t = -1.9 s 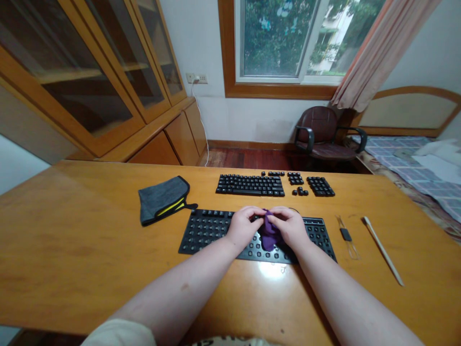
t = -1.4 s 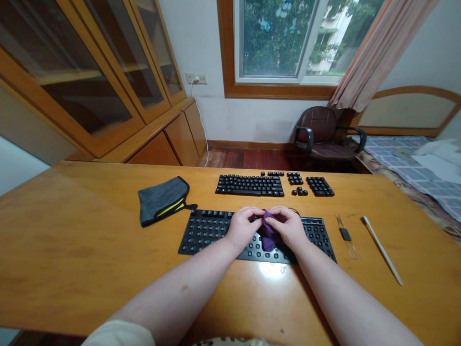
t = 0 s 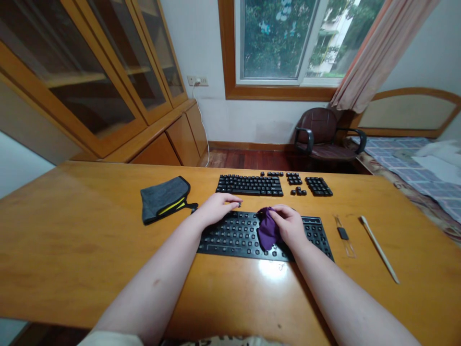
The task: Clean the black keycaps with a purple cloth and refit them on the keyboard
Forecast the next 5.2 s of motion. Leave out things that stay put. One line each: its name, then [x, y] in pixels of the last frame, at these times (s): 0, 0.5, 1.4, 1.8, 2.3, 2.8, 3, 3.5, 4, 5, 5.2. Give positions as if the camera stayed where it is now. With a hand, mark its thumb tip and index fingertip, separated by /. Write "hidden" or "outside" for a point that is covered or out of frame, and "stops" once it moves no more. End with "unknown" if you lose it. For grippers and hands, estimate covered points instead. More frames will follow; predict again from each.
black keycap: [239, 204] [241, 210] [236, 213] [234, 213] [235, 213] hidden hidden hidden hidden hidden hidden
black keycap: [261, 174] [261, 174] [261, 174] [261, 174] [261, 174] [261, 174] [263, 173] [262, 170] [255, 211] [260, 218] [260, 217]
left hand: [238, 205]/[242, 202] [240, 210]/[245, 208] [241, 217]/[246, 213] [242, 217]/[245, 214] [247, 201]/[249, 197] [261, 171]/[261, 171] [264, 174]/[264, 173] [263, 172]/[263, 168] [256, 216]/[254, 207] [261, 223]/[259, 218] [260, 221]/[259, 216]

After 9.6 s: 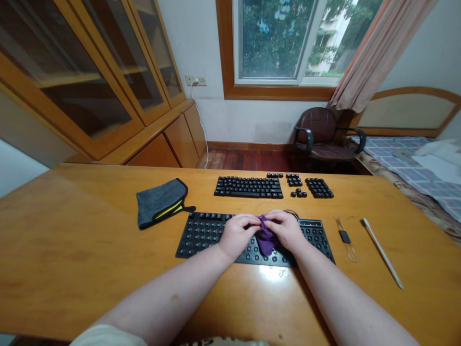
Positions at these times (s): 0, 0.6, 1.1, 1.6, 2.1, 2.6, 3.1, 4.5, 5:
purple cloth: [266, 237] [266, 237] [266, 234] [266, 235] [266, 235] [265, 235] [265, 235] [286, 222] [283, 228]
black keyboard base: [255, 240] [255, 240] [255, 240] [255, 240] [255, 240] [255, 240] [255, 240] [251, 237] [244, 236]
black keycap: [261, 223] [261, 218] [245, 207] [245, 214] [243, 216] [241, 216] [241, 217] hidden [230, 214]
left hand: [260, 227]/[262, 225] [260, 224]/[260, 217] [244, 209]/[248, 207] [245, 214]/[249, 214] [246, 219]/[250, 214] [250, 217]/[250, 217] [249, 217]/[249, 218] [245, 219]/[247, 214] [255, 191]/[256, 188]
right hand: [264, 223]/[262, 222] [266, 219]/[265, 219] [268, 218]/[266, 218] [268, 217]/[266, 218] [267, 219]/[266, 219] [266, 218]/[265, 219] [266, 219]/[265, 219] [288, 202]/[287, 201] [281, 212]/[279, 212]

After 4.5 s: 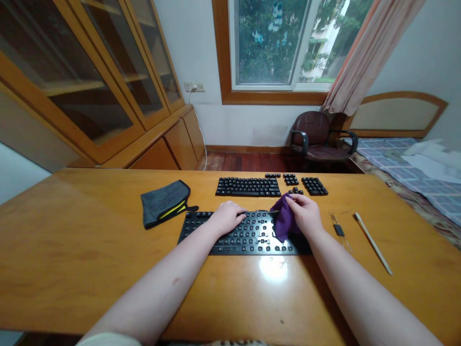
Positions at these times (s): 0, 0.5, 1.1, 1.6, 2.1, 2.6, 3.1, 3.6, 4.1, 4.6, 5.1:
purple cloth: [284, 217] [281, 223] [281, 224] [281, 225] [281, 224] [274, 228] stops
black keycap: [267, 176] [267, 176] [267, 174] [268, 167] [269, 208] [274, 211] [273, 211] [273, 213] [274, 213] [274, 214] [274, 210]
left hand: [246, 216]/[248, 212] [254, 190]/[255, 187] [267, 174]/[267, 172] [268, 169]/[269, 167] [266, 213]/[269, 206] [271, 215]/[271, 209] [270, 215]/[272, 212] [271, 217]/[271, 216] [272, 217]/[271, 216] [277, 222]/[274, 216] [272, 216]/[276, 210]
right hand: [286, 199]/[284, 198] [279, 209]/[277, 209] [280, 209]/[277, 210] [278, 211]/[276, 211] [278, 212]/[276, 209] [278, 215]/[275, 213] [275, 217]/[271, 211] [276, 217]/[273, 214] [275, 219]/[273, 215] [278, 215]/[276, 214] [278, 213]/[278, 212]

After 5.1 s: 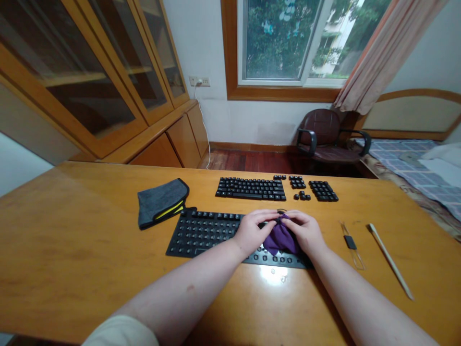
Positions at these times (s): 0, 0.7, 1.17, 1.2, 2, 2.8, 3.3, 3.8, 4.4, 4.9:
black keycap: [279, 218] [278, 219] [278, 221] [278, 221] [277, 221] [276, 221] [278, 222] [277, 225] [278, 218] [261, 198]
left hand: [276, 223]/[281, 217] [274, 222]/[275, 215] [276, 224]/[277, 219] [276, 224]/[277, 219] [275, 223]/[276, 220] [272, 225]/[278, 218] [275, 226]/[278, 220] [274, 227]/[279, 223] [274, 222]/[278, 220] [261, 203]/[263, 198]
right hand: [282, 220]/[282, 219] [279, 225]/[278, 219] [280, 224]/[280, 223] [280, 224]/[280, 223] [279, 224]/[279, 223] [276, 227]/[278, 219] [281, 222]/[278, 221] [277, 229]/[282, 226] [283, 219]/[281, 217] [283, 219]/[281, 218]

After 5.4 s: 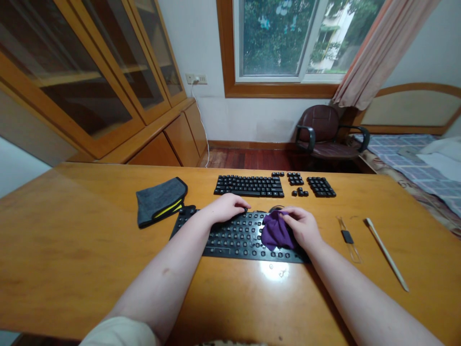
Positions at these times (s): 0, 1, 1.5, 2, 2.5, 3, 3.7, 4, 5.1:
black keycap: [246, 210] [244, 212] [243, 212] [241, 212] [239, 213] [236, 212] hidden hidden hidden
black keycap: [274, 174] [274, 174] [274, 174] [274, 174] [274, 174] [274, 174] [274, 174] [273, 173] [264, 214]
left hand: [244, 211]/[251, 209] [243, 214]/[251, 212] [243, 216]/[253, 209] [246, 213]/[251, 212] [245, 214]/[247, 215] [249, 193]/[252, 193] [274, 172]/[274, 172] [274, 173]/[274, 174] [266, 221]/[264, 211]

